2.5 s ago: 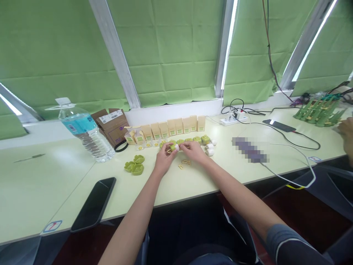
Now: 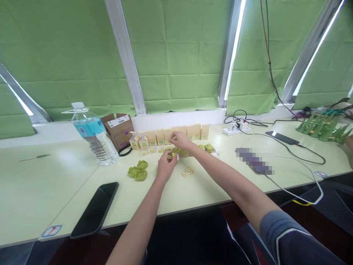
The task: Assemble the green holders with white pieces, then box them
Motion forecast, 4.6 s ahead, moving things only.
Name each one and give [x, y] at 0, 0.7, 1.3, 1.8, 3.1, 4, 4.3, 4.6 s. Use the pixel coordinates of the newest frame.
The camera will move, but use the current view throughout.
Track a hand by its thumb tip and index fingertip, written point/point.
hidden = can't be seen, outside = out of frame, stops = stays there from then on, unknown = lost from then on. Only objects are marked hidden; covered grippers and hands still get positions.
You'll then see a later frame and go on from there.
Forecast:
green plastic holder: [170, 156] [169, 155] [170, 154] [173, 154] [176, 155] [176, 155] [177, 155] [180, 154]
clear plastic cover: [170, 140] [185, 146] [186, 150] [183, 154] [184, 156] [183, 157] [183, 156] hidden
left hand: [176, 155]/[174, 154] [175, 154]/[173, 154] [176, 152]/[174, 152] [178, 154]/[176, 152] [181, 155]/[179, 153] [182, 156]/[180, 153] [183, 157]/[178, 151] [184, 159]/[178, 150]
right hand: [170, 140]/[171, 140] [184, 146]/[186, 144] [185, 151]/[183, 147] [183, 155]/[180, 151] stops

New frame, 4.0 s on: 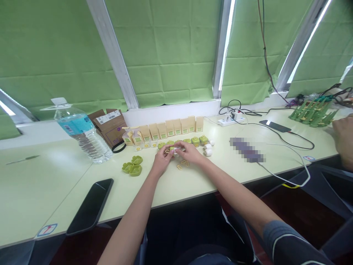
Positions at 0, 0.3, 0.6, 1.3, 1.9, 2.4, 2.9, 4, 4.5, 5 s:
green plastic holder: [170, 149] [171, 149] [173, 148] [173, 150] [173, 150] [173, 150] [172, 149] [153, 148] stops
left hand: [176, 150]/[174, 146] [176, 151]/[172, 145] [178, 152]/[172, 144] [178, 155]/[173, 147] [177, 155]/[174, 148] [178, 154]/[175, 146] [175, 151]/[172, 147] [154, 150]/[152, 145] [154, 154]/[152, 148] [156, 155]/[154, 148]

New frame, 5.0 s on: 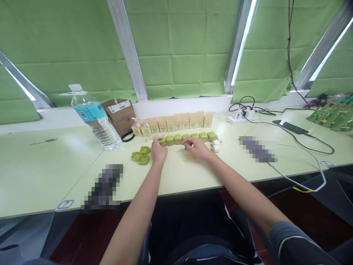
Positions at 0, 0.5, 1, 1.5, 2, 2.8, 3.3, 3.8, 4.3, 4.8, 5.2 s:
small white piece: [216, 148] [216, 148] [216, 148] [214, 147] [215, 145] [181, 141] [189, 145] [188, 146] hidden hidden hidden
green plastic holder: [144, 160] [144, 160] [144, 160] [144, 160] [144, 160] [144, 160] [144, 160] [144, 160] [135, 167] [135, 164] [155, 157]
small yellow clip: hidden hidden hidden hidden hidden hidden hidden hidden hidden [187, 153] [187, 145]
left hand: [163, 147]/[161, 139] [164, 146]/[164, 139] [163, 144]/[169, 141] [172, 148]/[177, 150] [173, 148]/[178, 150] [173, 147]/[177, 147] [175, 150]/[181, 151] [174, 148]/[178, 147] [156, 155]/[152, 148] [140, 168]/[132, 164] [159, 161]/[156, 150]
right hand: [186, 145]/[182, 146] [199, 144]/[197, 145] [219, 145]/[218, 145] [214, 150]/[214, 147] [215, 149]/[214, 144] [181, 145]/[178, 138] [188, 148]/[186, 144] [188, 146]/[187, 143] [188, 154]/[187, 155] [190, 155]/[187, 155] [187, 145]/[182, 145]

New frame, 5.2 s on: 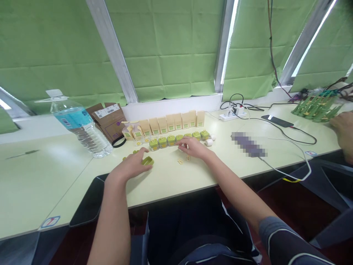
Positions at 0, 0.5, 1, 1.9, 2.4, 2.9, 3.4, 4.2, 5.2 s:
green plastic holder: [148, 161] [173, 142] [171, 144] [173, 144] stops
small yellow clip: [180, 146] [179, 139] [179, 140] [177, 142] [176, 143] [177, 144] hidden hidden hidden
left hand: [152, 165]/[149, 154] [177, 146]/[176, 135] [173, 148]/[173, 136] [177, 149]/[176, 140] stops
right hand: [180, 147]/[176, 147] [180, 141]/[178, 139] [180, 142]/[179, 139] [178, 144]/[175, 143] [178, 145]/[176, 144] [179, 146]/[176, 145] stops

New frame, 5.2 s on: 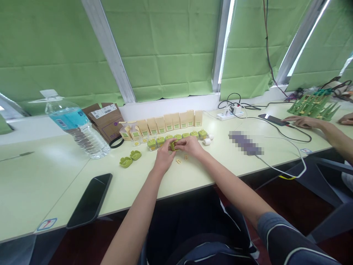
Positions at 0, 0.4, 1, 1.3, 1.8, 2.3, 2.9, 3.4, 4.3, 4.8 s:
right hand: [174, 147]/[173, 146] [175, 146]/[172, 145] [175, 143]/[175, 137] [174, 145]/[173, 141] [174, 146]/[174, 144] [176, 145]/[176, 144] [176, 145]/[176, 144] [176, 145]/[176, 144] [176, 144]/[176, 143] [177, 146]/[179, 144]

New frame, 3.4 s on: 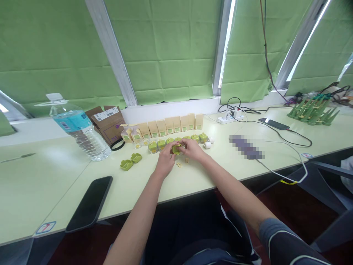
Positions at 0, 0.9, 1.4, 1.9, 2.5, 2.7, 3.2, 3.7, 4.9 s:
left hand: [175, 155]/[179, 145] [174, 154]/[179, 145] [170, 152]/[173, 142] [170, 153]/[172, 142] [172, 154]/[174, 143] [172, 153]/[174, 143] [174, 152]/[173, 142] [176, 149]/[174, 142] [172, 148]/[175, 145]

